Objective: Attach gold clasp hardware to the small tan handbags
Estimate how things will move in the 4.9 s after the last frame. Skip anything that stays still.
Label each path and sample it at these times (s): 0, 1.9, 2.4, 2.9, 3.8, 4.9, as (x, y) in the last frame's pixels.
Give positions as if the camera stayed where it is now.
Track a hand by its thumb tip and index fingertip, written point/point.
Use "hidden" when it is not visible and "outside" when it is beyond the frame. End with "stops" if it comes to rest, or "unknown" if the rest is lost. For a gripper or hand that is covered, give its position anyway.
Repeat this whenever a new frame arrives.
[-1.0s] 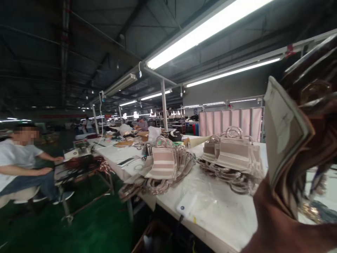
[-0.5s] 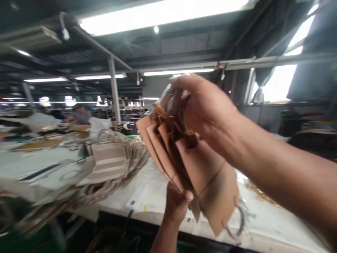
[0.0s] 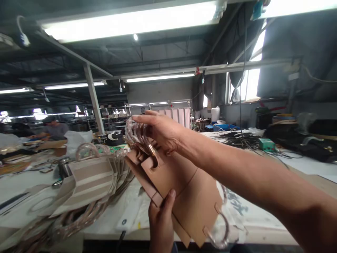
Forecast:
stack of small tan handbags: (176, 186) (195, 213) (211, 217) (209, 224) (211, 211) (207, 212)
left hand: (173, 188)/(162, 178) (173, 206)/(172, 200) (194, 203)/(195, 203) unknown

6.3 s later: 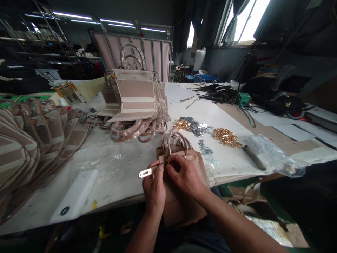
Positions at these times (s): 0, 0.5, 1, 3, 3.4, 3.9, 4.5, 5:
stack of small tan handbags: (179, 193) (180, 191) (180, 187) (185, 188) (184, 186) (186, 185) (193, 184) (186, 184)
small gold clasp piece: hidden hidden hidden hidden hidden hidden (192, 168) (200, 153)
left hand: (160, 164)/(161, 161) (162, 164)/(165, 162) (159, 163)/(160, 161) (183, 167)/(185, 158) (181, 160)/(184, 156) (188, 155)/(187, 149) (198, 149)/(194, 141) (190, 159)/(190, 149)
right hand: (169, 165)/(167, 164) (171, 165)/(168, 165) (168, 162)/(168, 164) (215, 146)/(211, 149) (224, 155)/(219, 157) (228, 158)/(225, 155) (189, 168)/(188, 170) (201, 153)/(199, 154)

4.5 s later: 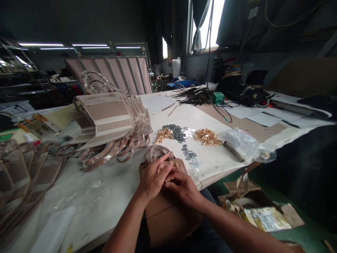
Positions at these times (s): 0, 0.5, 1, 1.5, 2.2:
small gold clasp piece: (166, 183) (178, 163) (179, 162) (177, 164) (173, 163)
left hand: (170, 162)/(169, 153) (170, 170)/(170, 160) (172, 167)/(171, 158) (170, 167)/(168, 162) (168, 165)/(165, 167)
right hand: (163, 184)/(163, 185) (179, 163)/(179, 164) (181, 165)/(181, 166) (180, 168)/(178, 166) (181, 172)/(173, 167)

